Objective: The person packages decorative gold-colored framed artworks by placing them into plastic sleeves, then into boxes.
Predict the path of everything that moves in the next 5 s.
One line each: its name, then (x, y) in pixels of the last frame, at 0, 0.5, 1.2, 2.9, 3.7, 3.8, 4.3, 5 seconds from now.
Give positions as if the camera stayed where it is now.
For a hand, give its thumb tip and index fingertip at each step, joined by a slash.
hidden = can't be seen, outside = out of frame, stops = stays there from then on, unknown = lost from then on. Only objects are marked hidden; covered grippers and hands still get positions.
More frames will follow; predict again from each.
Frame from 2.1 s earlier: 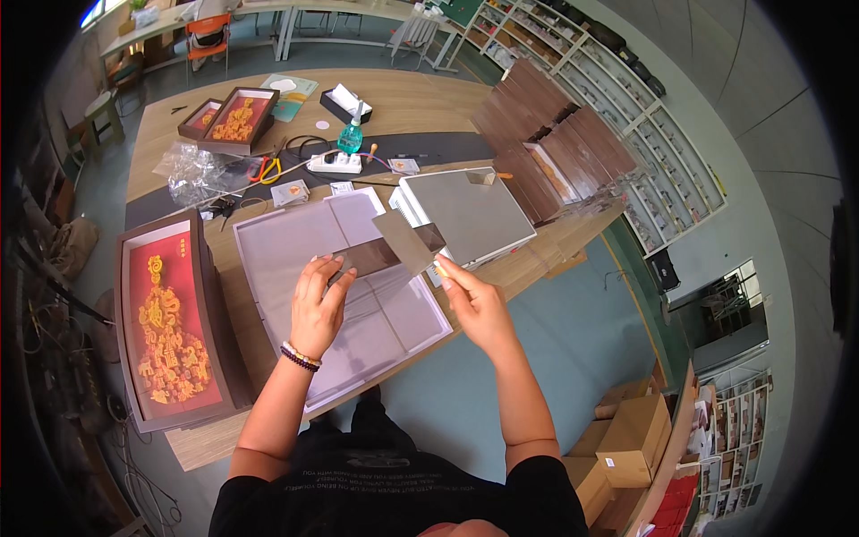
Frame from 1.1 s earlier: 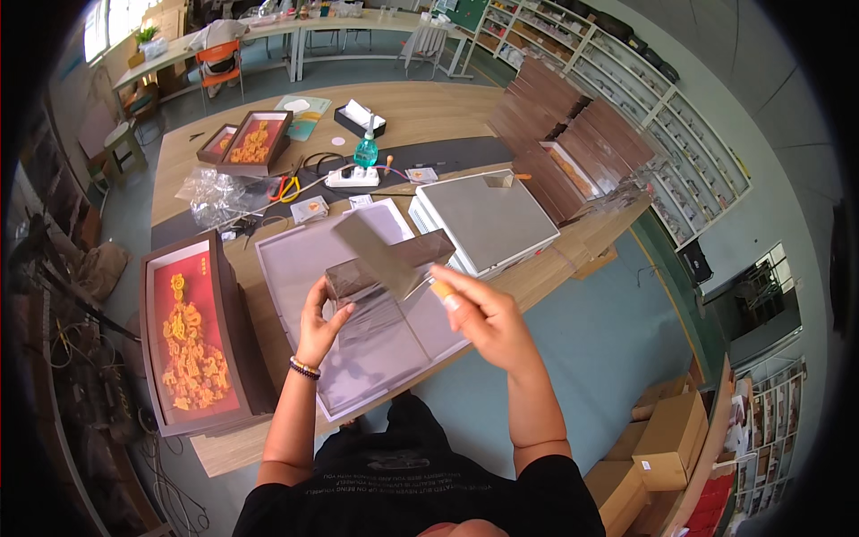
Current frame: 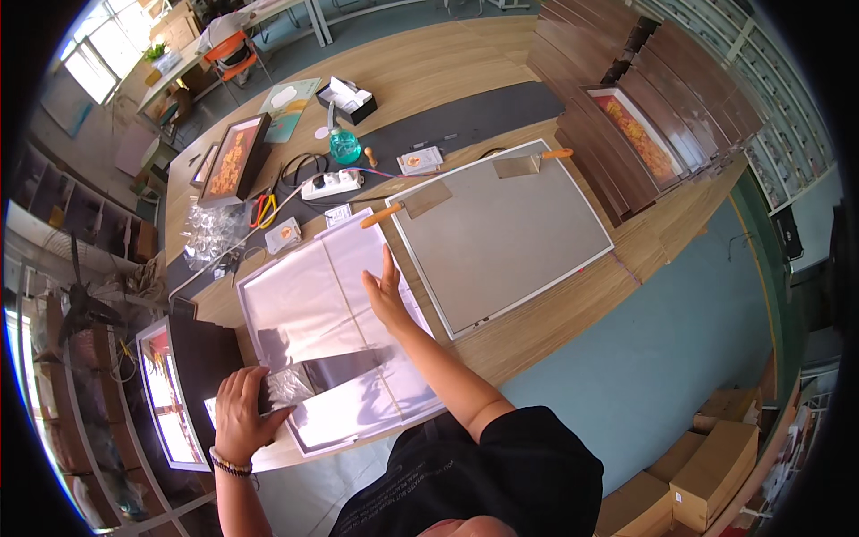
brown-framed gold artwork in plastic wrap: (322, 377) (297, 419) (513, 250) (511, 244) (515, 220) (526, 242) (511, 240) (519, 226)
left hand: (290, 410)/(260, 372) (204, 465)/(153, 416) (401, 262)/(410, 260) (416, 325)/(412, 322) (440, 290)/(406, 281) (453, 303)/(419, 295) (405, 312)/(433, 327) (462, 281)/(434, 267)
right hand: (362, 275)/(387, 246) (444, 413)/(438, 366) (580, 227)/(570, 213) (607, 219)/(593, 227) (605, 195)/(587, 190) (614, 211)/(600, 208) (598, 186)/(578, 209) (611, 203)/(580, 178)

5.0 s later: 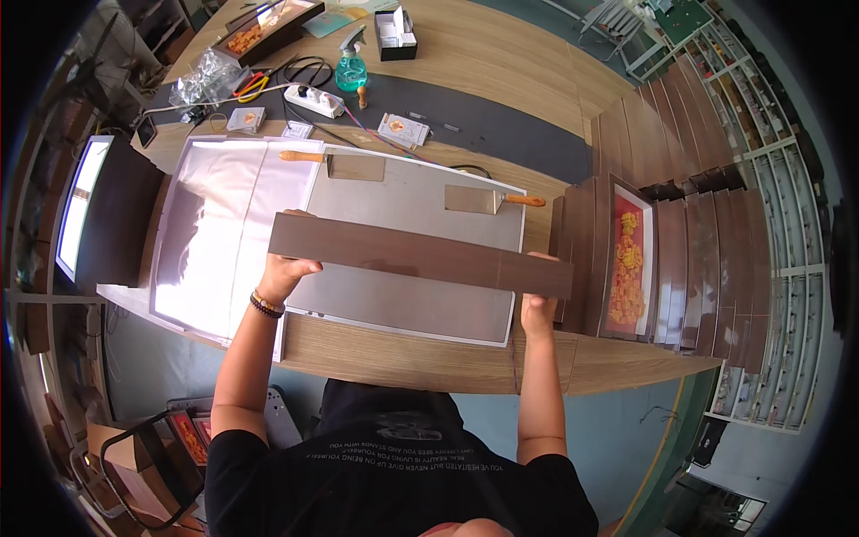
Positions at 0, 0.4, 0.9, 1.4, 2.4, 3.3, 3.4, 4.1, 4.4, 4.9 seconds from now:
brown-framed gold artwork in plastic wrap: (420, 255) (421, 256) (437, 285) (491, 348) (480, 235) (457, 239) (457, 238) (478, 226) (483, 240) (535, 237)
left hand: (323, 265)/(317, 233) (322, 271)/(313, 228) (363, 301)/(337, 256) (438, 481)/(452, 477) (385, 218)/(395, 179) (341, 214)/(370, 239) (342, 218)/(371, 246) (396, 260)/(391, 246) (404, 278)/(397, 272) (431, 303)/(411, 260)
right hand: (536, 307)/(534, 257) (539, 310)/(537, 263) (547, 332)/(525, 304) (540, 374)/(520, 344) (536, 308)/(553, 239) (526, 287)/(479, 289) (519, 293)/(473, 294) (498, 296)/(506, 275) (505, 304)/(499, 311) (554, 303)/(544, 264)

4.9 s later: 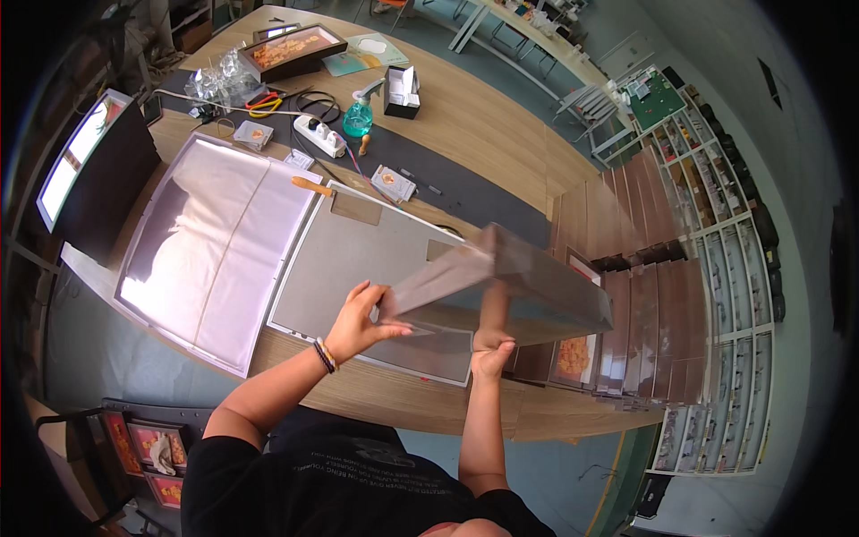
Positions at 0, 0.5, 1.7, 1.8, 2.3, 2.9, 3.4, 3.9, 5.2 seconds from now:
brown-framed gold artwork in plastic wrap: (494, 289) (531, 398) (388, 338) (395, 330) (392, 360) (496, 446) (476, 461) (426, 382) (393, 365)
left hand: (403, 337)/(387, 298) (395, 425)/(409, 390) (352, 381)/(374, 379) (357, 375)/(379, 373) (347, 393)/(368, 391) (348, 496)/(379, 459) (406, 450)/(422, 460) (341, 412)/(347, 396) (341, 382)/(338, 381)
right hand: (506, 346)/(497, 315) (520, 373)/(507, 361) (380, 352)/(409, 305) (387, 341)/(416, 296) (394, 378)/(429, 335) (490, 430)/(476, 406) (480, 450)/(460, 434) (490, 460)/(475, 413) (443, 374)/(424, 369)

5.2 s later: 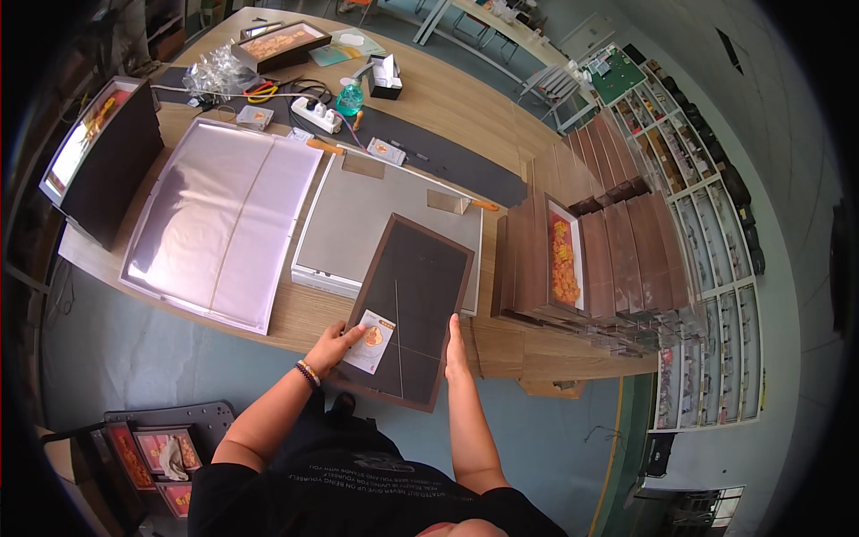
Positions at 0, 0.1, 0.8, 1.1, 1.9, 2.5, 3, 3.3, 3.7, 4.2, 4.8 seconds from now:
brown-framed gold artwork in plastic wrap: (408, 311) (414, 320) (485, 361) (538, 384) (538, 375) (531, 371) (503, 338) (445, 309) (424, 316) (442, 351) (420, 262)
left hand: (363, 326)/(357, 332) (370, 335)/(356, 338) (434, 421)/(408, 395) (450, 454)/(457, 408) (439, 478)/(477, 466) (431, 463)/(470, 453) (423, 437)/(441, 375) (396, 328)/(388, 295) (378, 326)/(371, 310) (389, 366)/(391, 350) (379, 298)/(408, 314)
right hand: (455, 315)/(434, 320) (459, 325)/(438, 328) (507, 383)/(480, 365) (515, 365)/(500, 350) (510, 341)/(495, 332) (516, 339)/(499, 329) (510, 343)/(483, 329) (493, 323)/(469, 319) (465, 327)/(450, 328) (489, 365)/(477, 360) (421, 248)/(443, 217)

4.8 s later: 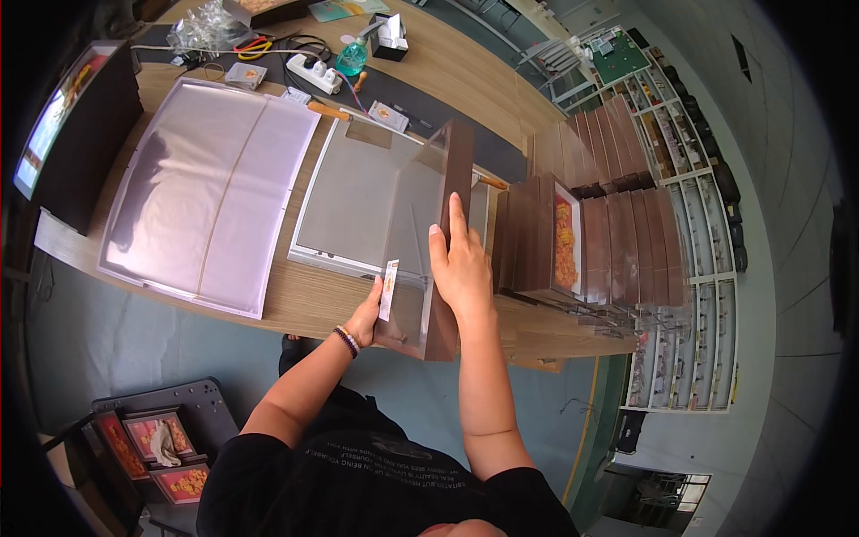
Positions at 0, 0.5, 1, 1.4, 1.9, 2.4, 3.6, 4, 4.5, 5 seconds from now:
brown-framed gold artwork in plastic wrap: (427, 242) (433, 314) (525, 357) (526, 373) (541, 305) (538, 270) (466, 163) (443, 210) (423, 222) (401, 241)
left hand: (379, 276)/(406, 290) (375, 328)/(398, 341) (475, 409)/(482, 384) (461, 366)/(465, 369) (469, 307)/(461, 297) (453, 279)/(449, 274) (411, 249)/(377, 171) (343, 237)/(351, 182) (327, 270)/(319, 219) (295, 303)/(286, 248)
right hand: (435, 232)/(459, 199) (458, 345)/(490, 308) (534, 362)/(519, 341) (543, 356)/(527, 332) (603, 323)/(595, 304) (600, 287)/(605, 265) (598, 201)/(602, 153) (505, 199)/(489, 188) (487, 200)/(470, 194) (470, 210)/(451, 204)

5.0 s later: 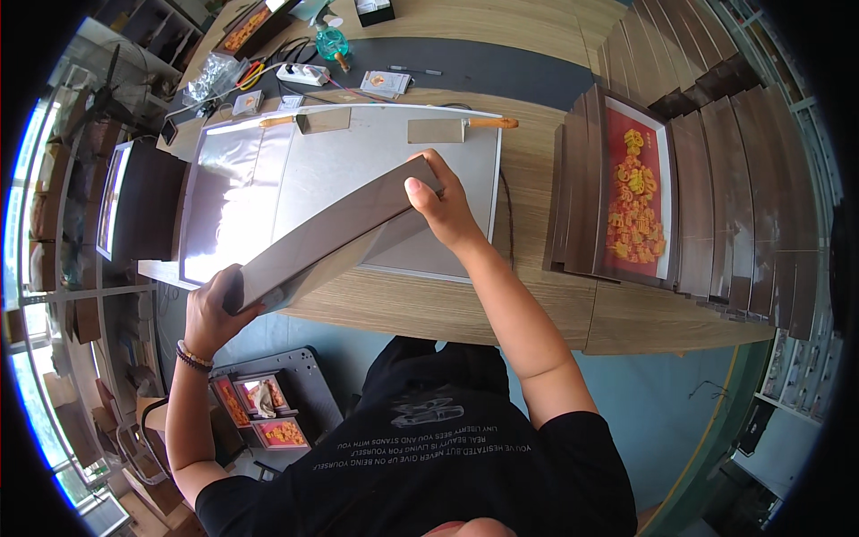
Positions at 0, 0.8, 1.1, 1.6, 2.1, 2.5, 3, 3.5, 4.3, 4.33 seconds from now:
brown-framed gold artwork in plastic wrap: (336, 239) (303, 278) (350, 298) (483, 248) (519, 261) (498, 291) (444, 264) (446, 273) (470, 318) (477, 317)
left hand: (257, 307)/(237, 267) (247, 352)/(223, 317) (284, 391)/(272, 357) (416, 320)/(442, 293) (451, 374)/(446, 302) (452, 397)/(417, 331) (384, 307)/(390, 291) (384, 282)/(396, 285) (394, 372)/(397, 344) (396, 389)/(398, 345)
right hand: (405, 183)/(405, 175) (348, 210)/(353, 199) (402, 146)/(359, 110) (464, 302)/(431, 284) (560, 281)/(521, 268) (550, 312)/(532, 279) (507, 272)/(495, 267) (500, 275)/(497, 282) (533, 335)/(519, 318) (541, 335)/(528, 314)

